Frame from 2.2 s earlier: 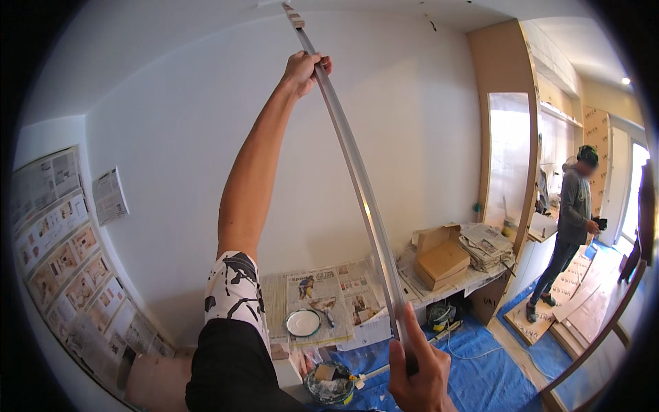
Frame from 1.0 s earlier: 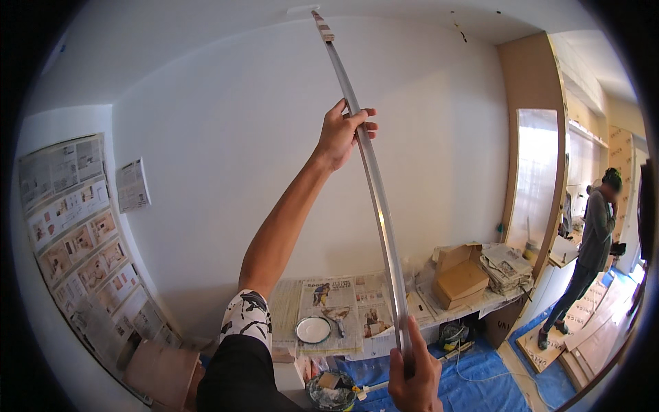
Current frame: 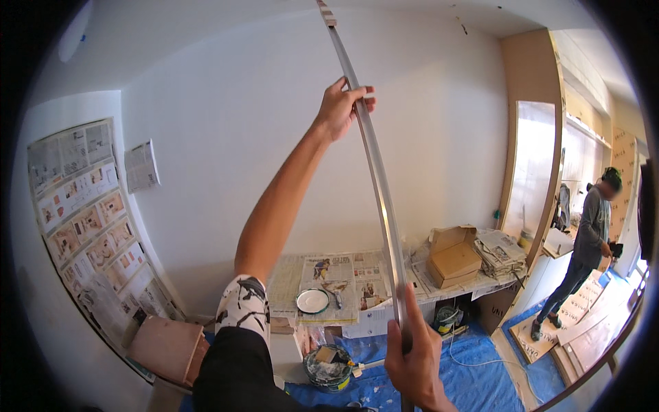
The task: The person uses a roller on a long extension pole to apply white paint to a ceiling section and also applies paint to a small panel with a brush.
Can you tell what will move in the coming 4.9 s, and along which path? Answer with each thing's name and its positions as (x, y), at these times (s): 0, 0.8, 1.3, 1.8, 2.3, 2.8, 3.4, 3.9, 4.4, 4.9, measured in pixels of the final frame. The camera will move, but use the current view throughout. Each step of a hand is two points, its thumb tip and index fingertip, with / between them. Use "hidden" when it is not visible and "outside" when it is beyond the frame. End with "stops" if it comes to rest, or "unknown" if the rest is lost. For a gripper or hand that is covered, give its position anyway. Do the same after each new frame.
paint roller on long metal extension pole: (376, 165) (379, 161) (391, 141) (423, 148) (501, 196) (440, 166) (394, 143) (430, 160) (500, 198) (429, 155)
left hand: (363, 87)/(364, 83) (378, 116)/(378, 112) (385, 96)/(384, 93) (409, 85)/(407, 82) (454, 65)/(450, 66) (416, 75)/(415, 74) (385, 90)/(385, 89) (415, 83)/(412, 81) (458, 66)/(453, 66) (408, 77)/(406, 74)
right hand: (394, 324)/(412, 284) (395, 300)/(400, 272) (409, 258)/(414, 230) (441, 314)/(450, 282) outside/(496, 402) (450, 359)/(462, 323) (408, 258)/(413, 230) (444, 342)/(454, 314) outside/(493, 403) (443, 357)/(453, 321)

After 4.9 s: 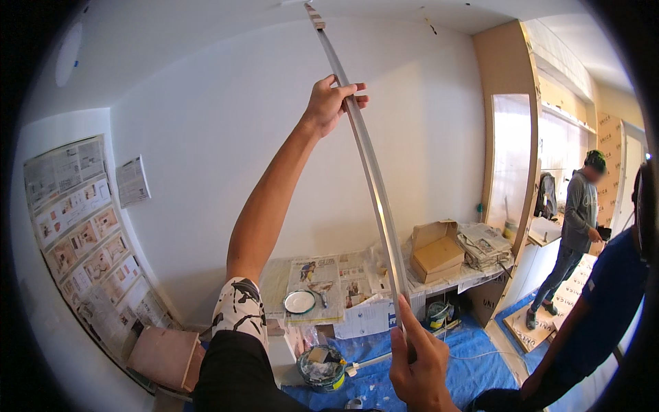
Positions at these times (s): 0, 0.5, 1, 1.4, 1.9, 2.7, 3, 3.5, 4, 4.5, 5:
paint roller on long metal extension pole: (368, 154) (350, 142) (335, 163) (304, 156) (284, 158) (213, 203) (186, 221) (234, 184) (266, 158) (250, 180) (214, 176)
left hand: (356, 86)/(356, 83) (344, 95)/(344, 94) (328, 115)/(329, 112) (301, 115)/(303, 110) (286, 115)/(289, 112) (232, 112)/(240, 108) (212, 112)/(223, 108) (249, 109)/(255, 107) (275, 112)/(278, 110) (259, 131)/(263, 126) (220, 137)/(222, 133)
right hand: (396, 336)/(402, 302) (369, 252)/(372, 224) (364, 286)/(364, 259) (325, 269)/(328, 240) (296, 266)/(299, 240) (247, 396)/(247, 373) outside/(230, 403) (250, 346)/(251, 320) (270, 265)/(274, 237) (262, 301)/(260, 278) (226, 273)/(225, 249)

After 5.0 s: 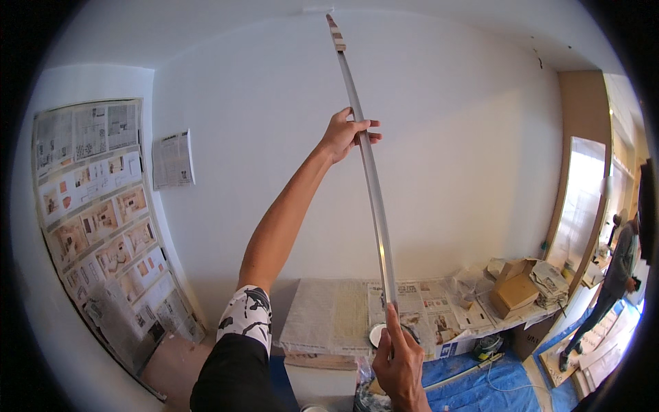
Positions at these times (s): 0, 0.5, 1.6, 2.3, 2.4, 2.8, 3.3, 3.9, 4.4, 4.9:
paint roller on long metal extension pole: (373, 180) (342, 186) (341, 197) (435, 288) (459, 287) (495, 266) (463, 203) (469, 209) (489, 202) (539, 226)
left hand: (367, 121)/(367, 116) (345, 132)/(345, 125) (345, 152)/(345, 145) (448, 270)/(437, 243) (469, 263)/(459, 237) (498, 220)/(488, 199) (455, 151)/(450, 144) (463, 158)/(458, 150) (480, 155)/(476, 151) (533, 183)/(526, 175)
right hand: (385, 337)/(395, 304) (349, 328)/(354, 303) (355, 354)/(358, 333) outside outside (470, 411)/(485, 389) (462, 333)/(476, 305) (468, 337)/(478, 312) (490, 322)/(501, 297) (528, 356)/(538, 333)

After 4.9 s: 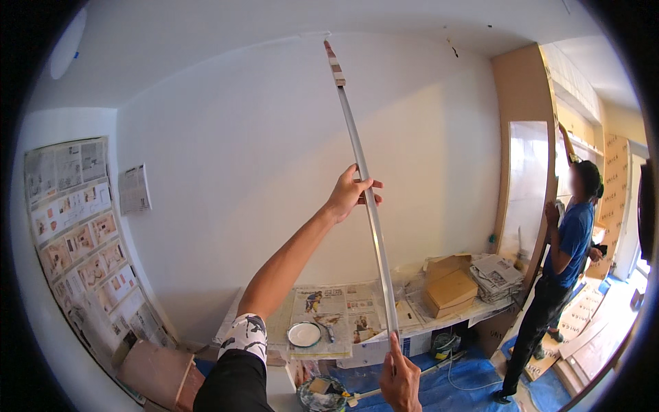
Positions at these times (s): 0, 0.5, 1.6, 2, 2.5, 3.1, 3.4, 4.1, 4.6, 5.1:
paint roller on long metal extension pole: (375, 221) (384, 199) (426, 250) (464, 312) (429, 247) (369, 190) (373, 193) (417, 308) (358, 377) (303, 258)
left hand: (372, 179)/(371, 171) (378, 155)/(377, 150) (406, 140)/(408, 140) (441, 145)/(441, 145) (405, 133)/(406, 132) (362, 135)/(362, 133) (366, 135)/(369, 134) (402, 139)/(406, 138) (354, 169)/(364, 163) (313, 131)/(320, 132)
right hand: (389, 360)/(395, 336) (401, 323)/(407, 298) outside/(434, 398) outside outside/(444, 398) (380, 311)/(389, 280) (383, 329)/(394, 298) outside outside outside

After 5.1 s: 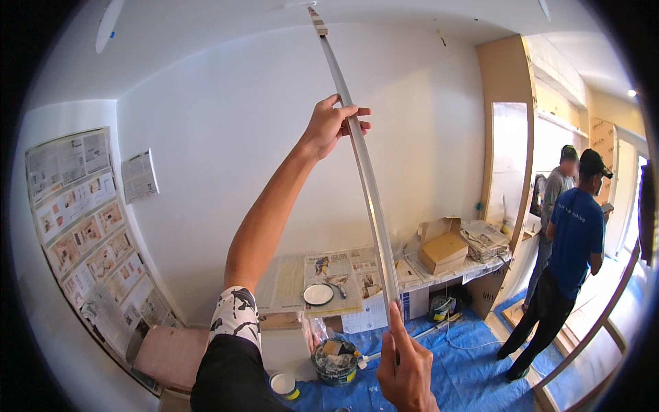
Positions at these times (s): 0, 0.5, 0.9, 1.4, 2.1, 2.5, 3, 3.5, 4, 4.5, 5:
paint roller on long metal extension pole: (367, 175) (339, 149) (342, 153) (349, 191) (344, 177) (339, 155) (339, 156) (358, 152) (375, 161) (403, 191) (391, 178)
left hand: (356, 106)/(358, 107) (337, 107)/(339, 106) (337, 108)/(340, 109) (344, 105)/(347, 108) (339, 100)/(343, 103) (335, 107)/(337, 108) (335, 117)/(336, 117) (353, 112)/(355, 112) (368, 105)/(369, 107) (386, 98)/(388, 103) (379, 98)/(380, 102)
right hand: (389, 340)/(398, 309) (349, 246)/(356, 221) (358, 267)/(362, 242) (371, 385)/(380, 358) (363, 363)/(371, 329) (354, 271)/(360, 244) (353, 250)/(358, 228) (371, 243)/(376, 222) (394, 292)/(400, 264) (419, 384)/(431, 351) (409, 364)/(419, 330)

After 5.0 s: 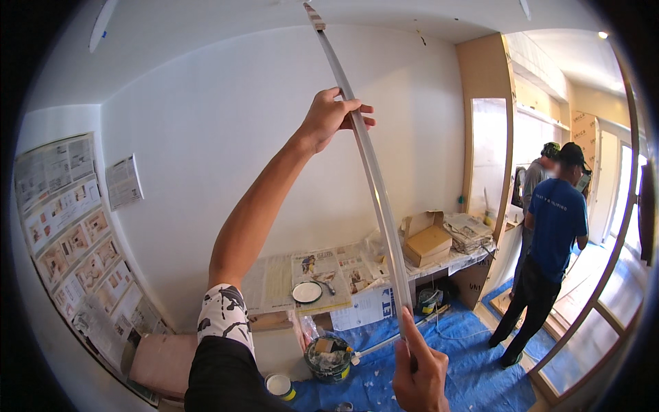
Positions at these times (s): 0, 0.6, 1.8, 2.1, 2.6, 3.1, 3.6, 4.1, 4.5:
paint roller on long metal extension pole: (374, 175) (337, 151) (293, 160) (285, 175) (255, 208) (260, 185) (273, 156) (298, 191) (261, 272)
left hand: (360, 100)/(360, 104) (331, 109)/(332, 110) (289, 115)/(292, 115) (283, 111)/(287, 111) (259, 111)/(269, 113) (263, 111)/(269, 113) (276, 112)/(278, 113) (288, 176)/(294, 175) (251, 260)/(247, 253)
right hand: (403, 348)/(409, 315) (353, 242)/(357, 221) (314, 266)/(315, 243) (312, 325)/(312, 294) (296, 405)/(297, 374) (284, 342)/(285, 310) (281, 254)/(285, 227) (342, 351)/(345, 343) (369, 393)/(377, 380)

